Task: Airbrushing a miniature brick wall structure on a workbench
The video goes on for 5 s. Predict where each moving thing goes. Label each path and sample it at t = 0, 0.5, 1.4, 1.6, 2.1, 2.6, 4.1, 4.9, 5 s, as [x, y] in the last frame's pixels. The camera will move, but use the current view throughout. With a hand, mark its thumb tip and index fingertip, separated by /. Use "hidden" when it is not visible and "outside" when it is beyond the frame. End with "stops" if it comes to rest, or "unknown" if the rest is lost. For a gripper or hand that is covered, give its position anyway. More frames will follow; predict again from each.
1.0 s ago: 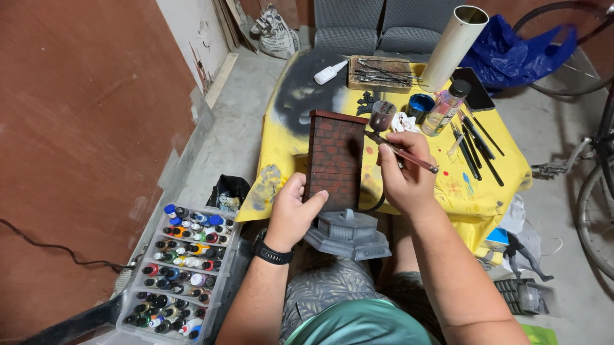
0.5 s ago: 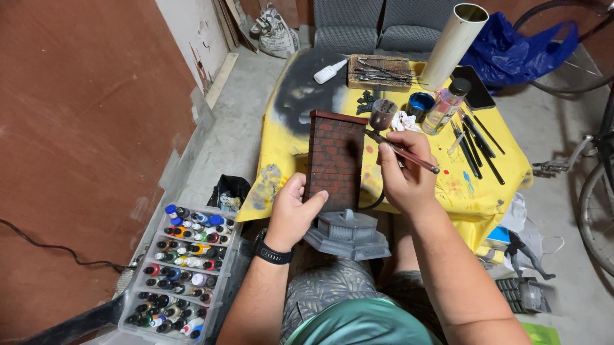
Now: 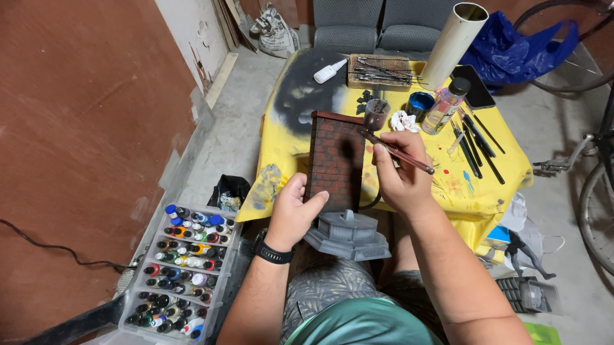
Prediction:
miniature brick wall with gray base: [338, 182] [337, 182] [329, 173] [326, 169] [324, 169] [323, 171] [326, 176] stops
red airbrush with paint cup: [388, 148] [383, 148] [397, 150] [399, 147] [394, 136] [393, 136] [374, 143] [363, 150] [371, 150]
left hand: [326, 192]/[322, 187] [326, 192]/[322, 188] [316, 182]/[314, 175] stops
right hand: [379, 144]/[385, 136] [375, 144]/[381, 136] [391, 145]/[394, 134] [393, 142]/[397, 132] [388, 132]/[391, 121] [387, 132]/[393, 124] [368, 138]/[371, 127] [358, 148]/[362, 139] [363, 147]/[367, 136]

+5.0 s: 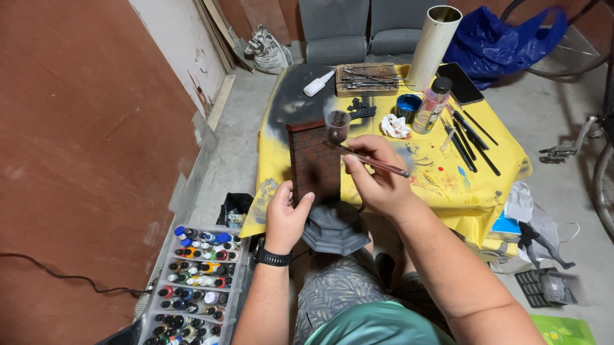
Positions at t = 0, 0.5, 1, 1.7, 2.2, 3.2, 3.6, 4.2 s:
miniature brick wall with gray base: [319, 186] [307, 156] [285, 109] [294, 103] stops
red airbrush with paint cup: [356, 156] [406, 159] [441, 174] [438, 190] [410, 170] [332, 116] [335, 116] [325, 125]
left hand: [309, 194]/[306, 187] [295, 168]/[288, 158] [278, 117]/[269, 109] [281, 123]/[270, 108] [366, 271]/[362, 281] [341, 272]/[348, 276] stops
right hand: [348, 154]/[350, 143] [398, 156]/[403, 142] [429, 167]/[431, 157] [431, 188]/[424, 179] [406, 174]/[408, 162] [327, 116]/[329, 109] [330, 115]/[334, 108] [319, 126]/[321, 119]

